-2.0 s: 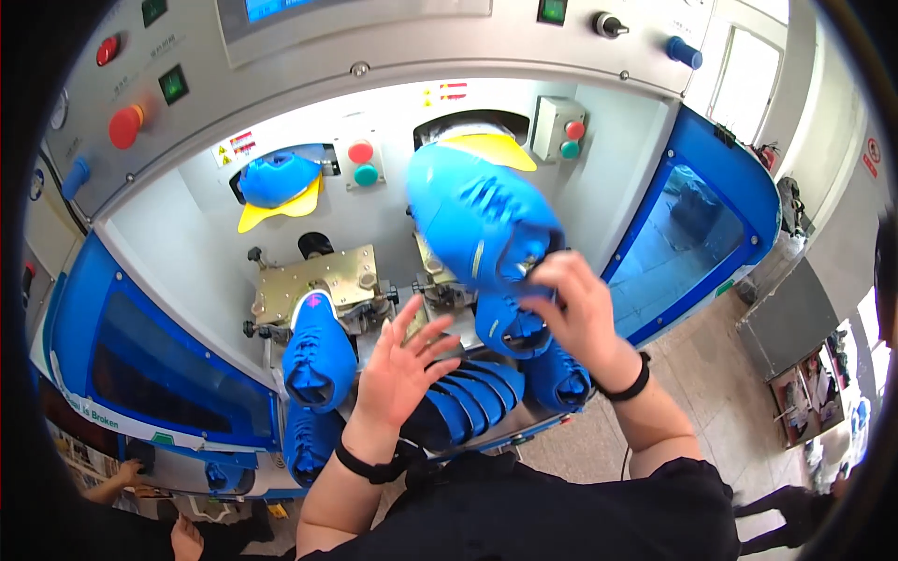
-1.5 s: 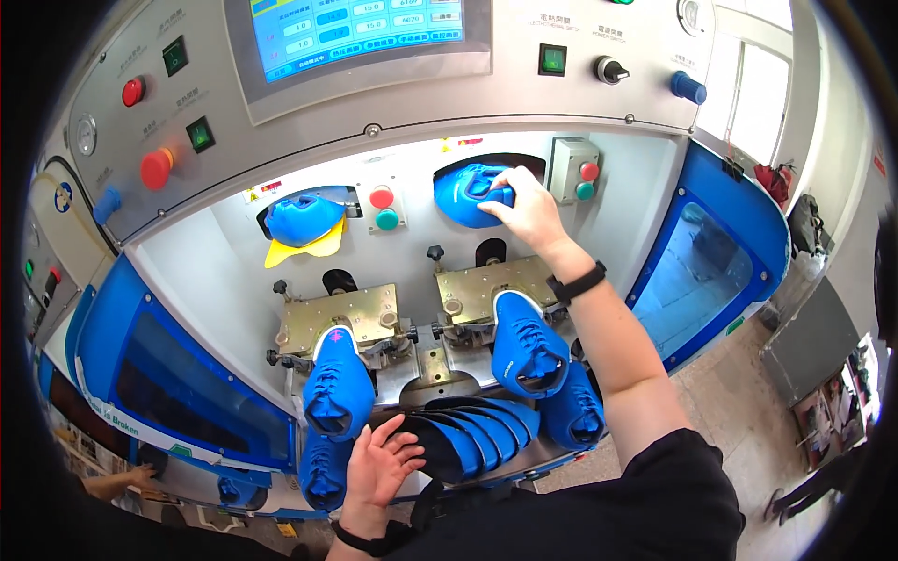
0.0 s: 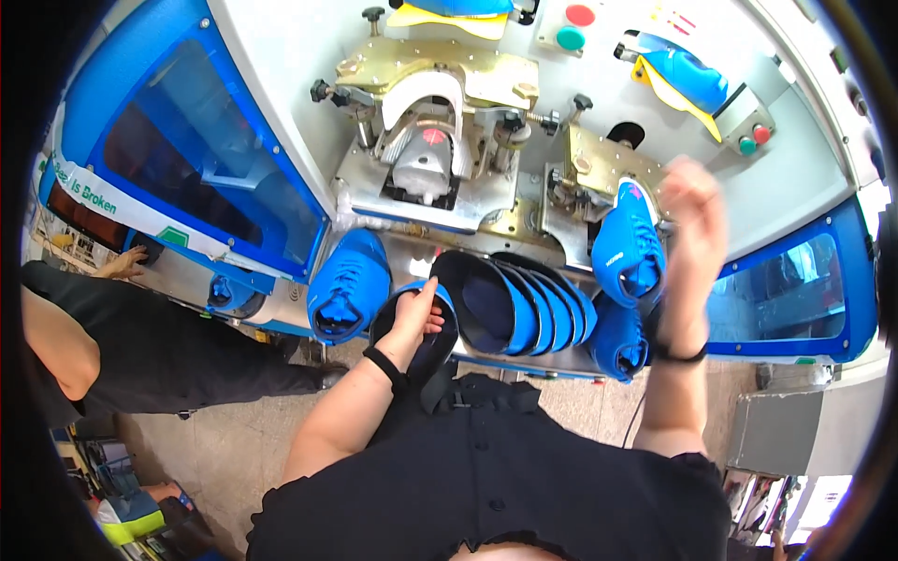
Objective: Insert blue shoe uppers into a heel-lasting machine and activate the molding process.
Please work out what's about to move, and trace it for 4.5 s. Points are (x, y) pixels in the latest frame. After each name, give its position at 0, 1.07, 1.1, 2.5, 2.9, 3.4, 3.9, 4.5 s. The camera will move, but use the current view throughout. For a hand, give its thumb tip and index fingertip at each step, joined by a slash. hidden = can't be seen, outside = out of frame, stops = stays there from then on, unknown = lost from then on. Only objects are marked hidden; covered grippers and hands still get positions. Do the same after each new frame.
blue shoe upper: (417, 325) (393, 300) (395, 298) (322, 323) (317, 302) (343, 281) (341, 270) (323, 284)
left hand: (434, 275)/(437, 300) (357, 398)/(370, 360) (358, 397)/(371, 360) (297, 389)/(290, 362) (272, 349)/(278, 334) (308, 297)/(282, 281) (337, 321)/(318, 287) (350, 275)/(327, 251)
right hand: (680, 205)/(672, 190) (457, 264)/(399, 262) (457, 264)/(399, 262) (404, 289)/(397, 292) (391, 300)/(397, 308) (374, 299)/(368, 309) (368, 305)/(367, 310) (376, 263)/(368, 264)

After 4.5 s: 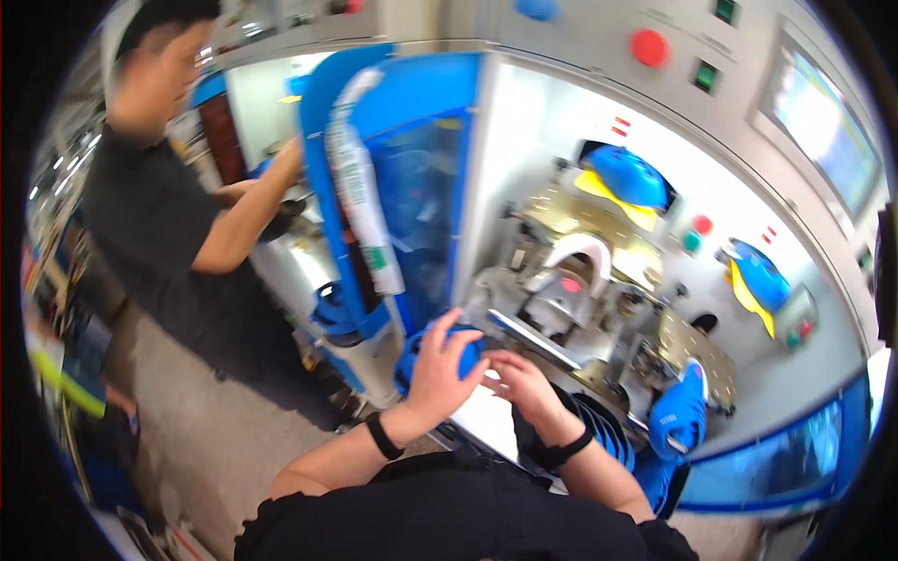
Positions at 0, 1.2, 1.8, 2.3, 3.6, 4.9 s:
blue shoe upper: (626, 177) (543, 317) (543, 314) (544, 315) (539, 323) (539, 325)
blue shoe upper: (552, 406) (552, 406) (552, 406) (552, 406) (552, 406) (578, 370)
left hand: (482, 361)/(475, 336) (507, 335)/(519, 343) (512, 327)/(517, 342) (513, 325)/(517, 341) (495, 333)/(502, 352) (562, 374)/(585, 365)
right hand: (495, 362)/(485, 359) (509, 361)/(538, 347) (521, 323)/(543, 303) unknown

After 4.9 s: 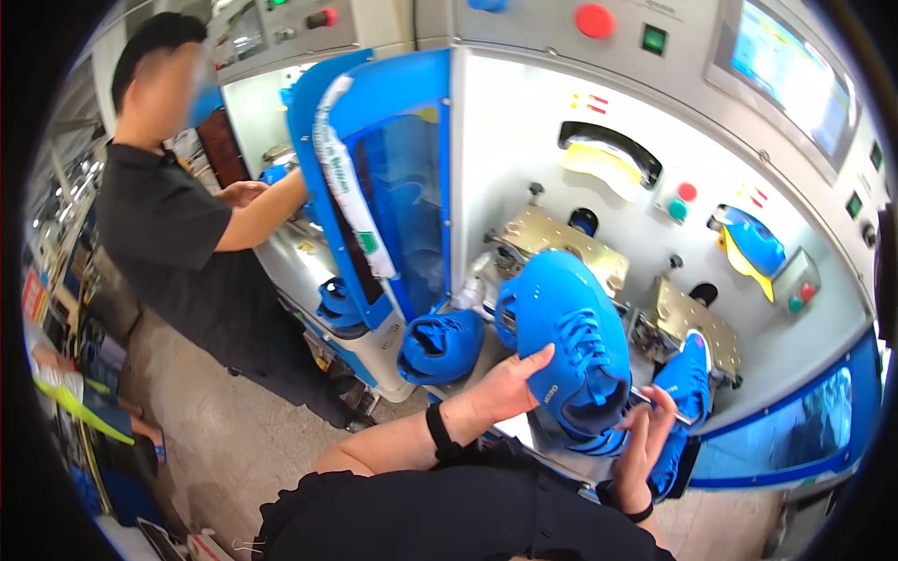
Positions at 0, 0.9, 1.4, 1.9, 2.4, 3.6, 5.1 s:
blue shoe upper: (683, 381) (683, 381) (683, 381) (683, 381) (683, 381) (683, 381) (618, 360)
blue shoe upper: (568, 341) (600, 149) (608, 157) stops
left hand: (550, 344)/(575, 336) (441, 324)/(473, 323) (447, 313)/(478, 320) (492, 329)/(523, 348) (488, 334)/(522, 356) (545, 355)/(564, 372) (595, 408)/(593, 370)
right hand: (644, 412)/(654, 388) (596, 153)/(617, 136) (626, 237)/(643, 226) (521, 336)/(488, 370) (416, 488)/(418, 479) (748, 436)/(741, 454) (605, 437)/(609, 425)

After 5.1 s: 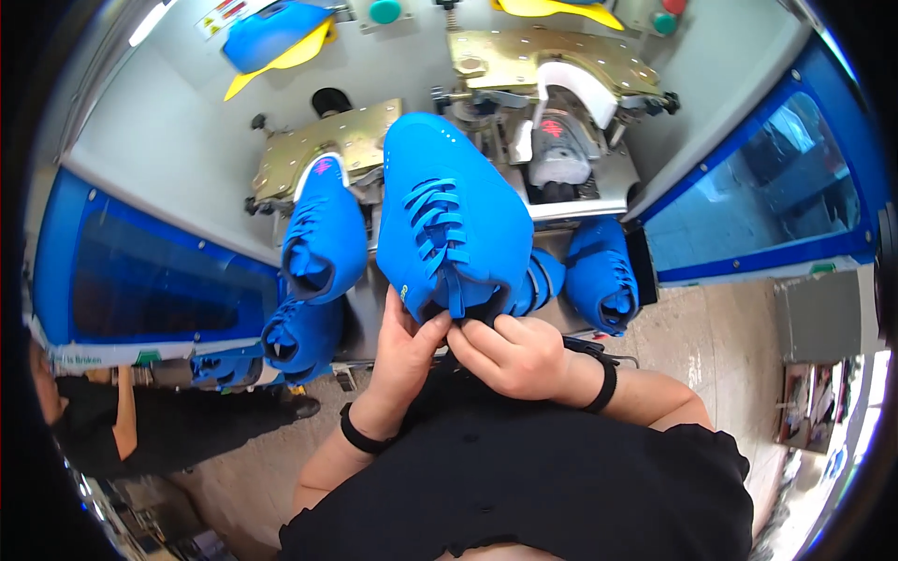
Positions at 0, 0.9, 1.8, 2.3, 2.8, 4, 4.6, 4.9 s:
blue shoe upper: outside outside (537, 18) (566, 211) (561, 179) (560, 182) (563, 186) (565, 189)
blue shoe upper: (452, 222) (298, 329) stops
left hand: (447, 312)/(422, 262) (260, 376)/(233, 374) (379, 339)/(375, 333) (556, 258)/(549, 253) (554, 216)/(553, 224) (555, 215)/(548, 224) (546, 223)/(538, 239) (546, 221)/(540, 238)
right hand: (479, 341)/(470, 330) (383, 366)/(374, 365) (543, 65)/(581, 58) (554, 297)/(581, 286) (552, 190)/(551, 164) (552, 192)/(553, 170) (539, 183)/(543, 146) (537, 183)/(543, 145)

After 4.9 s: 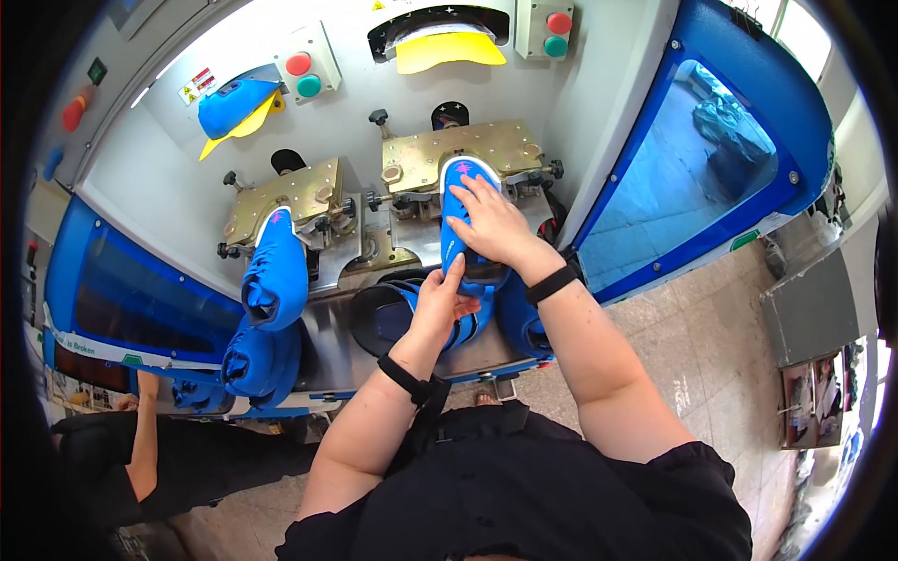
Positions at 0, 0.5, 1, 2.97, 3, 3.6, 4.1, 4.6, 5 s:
blue shoe upper: (275, 271) (275, 271) (275, 271) (275, 271) (275, 271) (275, 271) (294, 336) (288, 328) (299, 305)
blue shoe upper: (390, 318) (387, 320) (360, 313) (439, 33) stops
left hand: (459, 253)/(462, 271) (414, 308)/(412, 316) (382, 372)/(381, 338) (388, 334)/(400, 336) (389, 334)/(401, 336) (331, 372)/(343, 376) (301, 363)/(306, 353) (293, 384)/(303, 387) (258, 341)/(282, 335)
right hand: (452, 221)/(458, 186) (450, 224)/(457, 189) (404, 365)/(411, 321) (401, 279)/(393, 297) (401, 288)/(391, 309) (348, 335)/(340, 350) (292, 318)/(278, 292) (318, 345)/(319, 335) (324, 291)/(318, 291)

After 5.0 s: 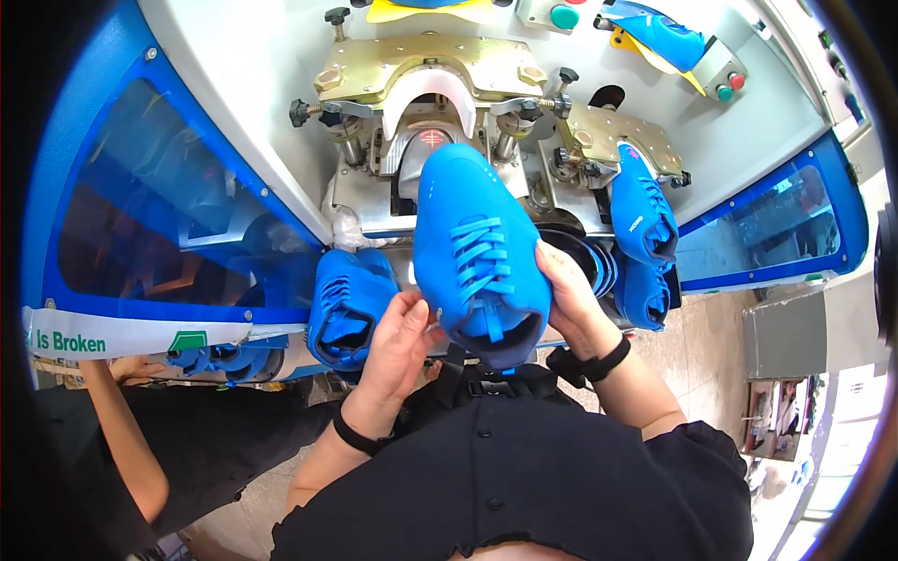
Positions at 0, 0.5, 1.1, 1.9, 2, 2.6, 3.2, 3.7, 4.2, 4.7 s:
blue shoe upper: (477, 252) (459, 273) (427, 326) (336, 325) (346, 316) (350, 302) (338, 304) stops
blue shoe upper: outside outside outside outside outside outside (428, 32) (432, 196) stops
left hand: (417, 296)/(434, 289) (418, 315)/(422, 275) (422, 478)/(322, 367) (371, 382)/(319, 390) (368, 356)/(318, 355) (371, 342)/(341, 318) (424, 330)/(422, 305) (408, 260)/(417, 256) (391, 249)/(407, 243) (392, 246)/(409, 241)
right hand: (538, 244)/(507, 240) (525, 247)/(485, 246) (435, 207)/(393, 226) (422, 308)/(413, 295) (403, 312)/(394, 296) (422, 161)/(408, 149) (403, 114)/(439, 88) (425, 282)/(458, 263) (404, 235)/(403, 194) (407, 235)/(406, 194)

